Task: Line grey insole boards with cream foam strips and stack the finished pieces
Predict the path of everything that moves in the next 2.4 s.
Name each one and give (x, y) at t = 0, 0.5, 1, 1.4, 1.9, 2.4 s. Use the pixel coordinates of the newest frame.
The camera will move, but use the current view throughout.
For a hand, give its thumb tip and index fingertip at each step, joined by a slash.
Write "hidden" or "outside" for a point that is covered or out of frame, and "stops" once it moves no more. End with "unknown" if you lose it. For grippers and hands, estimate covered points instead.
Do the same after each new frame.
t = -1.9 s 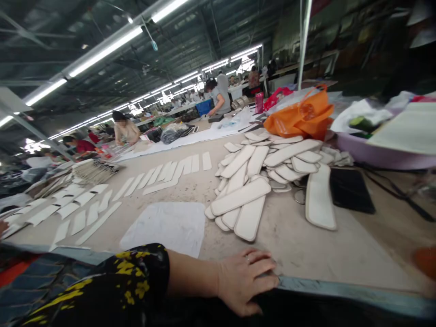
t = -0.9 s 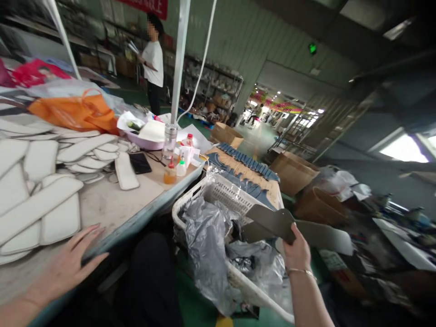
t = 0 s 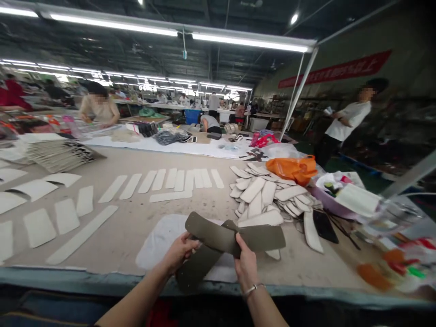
bunch of grey insole boards: (228, 241) (224, 238) (227, 239) (224, 234) (211, 240) (214, 225)
left hand: (200, 241)/(200, 232) (208, 271)/(201, 237) (195, 261)/(204, 248) (199, 229)/(203, 226) (177, 255)/(181, 243) (199, 294)/(208, 285)
right hand: (239, 234)/(241, 233) (233, 229)/(236, 229) (255, 219)/(255, 219) (240, 237)/(237, 219) (201, 260)/(199, 243) (205, 259)/(203, 233)

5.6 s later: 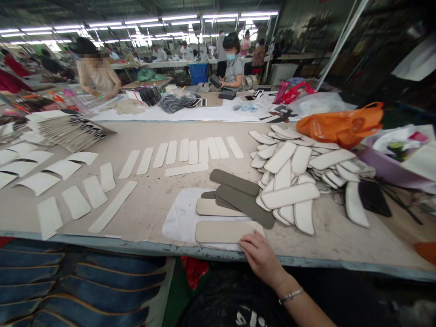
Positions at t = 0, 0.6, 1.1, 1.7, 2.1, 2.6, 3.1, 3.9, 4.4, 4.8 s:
cream foam strip: hidden hidden (189, 248) (192, 262) (218, 237) (225, 234) stops
right hand: (247, 249)/(238, 245) (247, 243)/(242, 234) (248, 240)/(239, 241) (241, 242)/(237, 250) (259, 231)/(258, 237) (260, 226)/(263, 229) (257, 229)/(260, 231) stops

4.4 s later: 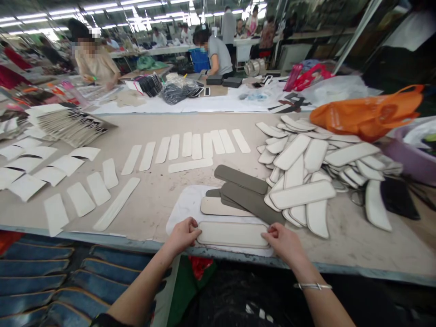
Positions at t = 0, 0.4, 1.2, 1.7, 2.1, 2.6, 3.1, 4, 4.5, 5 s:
grey insole board with beige back: (233, 236) (233, 236) (233, 236) (233, 236) (233, 236) (233, 236) (233, 236) (233, 236) (233, 236) (268, 197)
cream foam strip: (233, 234) (230, 234) (231, 234) (231, 233) (229, 231) (229, 231) (229, 231) (229, 231) (229, 231) (264, 194)
left hand: (200, 231)/(197, 228) (201, 230)/(197, 228) (202, 230)/(198, 228) (203, 229)/(198, 228) (204, 228)/(198, 228) (200, 229)/(198, 227) (261, 261)/(254, 230) (211, 250)/(213, 226) unknown
right hand: (266, 233)/(270, 235) (268, 234)/(268, 233) (268, 231)/(269, 232) (269, 233)/(272, 232) (208, 257)/(212, 225) (246, 252)/(250, 226) (250, 250)/(249, 229) (233, 258)/(236, 228) (256, 247)/(260, 222) (307, 203)/(301, 202)

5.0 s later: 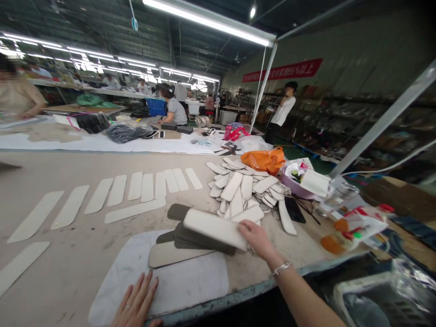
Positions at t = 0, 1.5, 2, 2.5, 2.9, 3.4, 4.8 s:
grey insole board with beige back: (215, 230) (245, 225) stops
grey insole board with beige back: hidden (203, 258) (188, 295) (192, 293) stops
cream foam strip: (215, 228) (245, 224) stops
cream foam strip: (20, 264) outside outside (70, 323) outside (193, 293) (194, 291)
left hand: (157, 315)/(159, 283) outside unknown
right hand: (241, 228)/(239, 229) (219, 263)/(212, 254) (204, 285)/(196, 270) (205, 275)/(202, 262) (211, 281)/(200, 289) (231, 287)/(228, 272) (231, 280)/(234, 287)

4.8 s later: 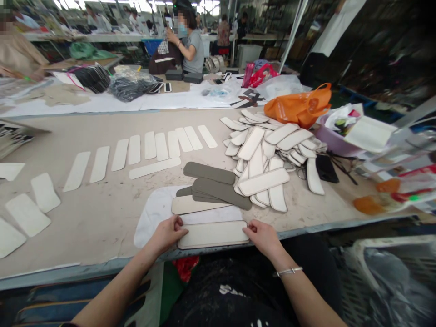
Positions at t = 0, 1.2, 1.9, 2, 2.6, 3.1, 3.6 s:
grey insole board with beige back: (213, 235) (213, 235) (213, 235) (213, 235) (213, 235) (213, 235) (222, 226)
cream foam strip: (213, 233) (212, 235) (210, 234) (210, 234) (210, 234) (210, 234) (223, 224)
left hand: (186, 230)/(182, 227) (178, 250)/(186, 244) (178, 250)/(187, 245) (178, 250)/(186, 244) (236, 264)/(232, 230) (187, 250)/(190, 227) (181, 246)/(178, 224)
right hand: (246, 228)/(249, 234) (246, 228)/(251, 232) (227, 250)/(228, 224) (234, 247)/(235, 223) (233, 249)/(235, 225) (237, 242)/(236, 221) (244, 214)/(242, 215)

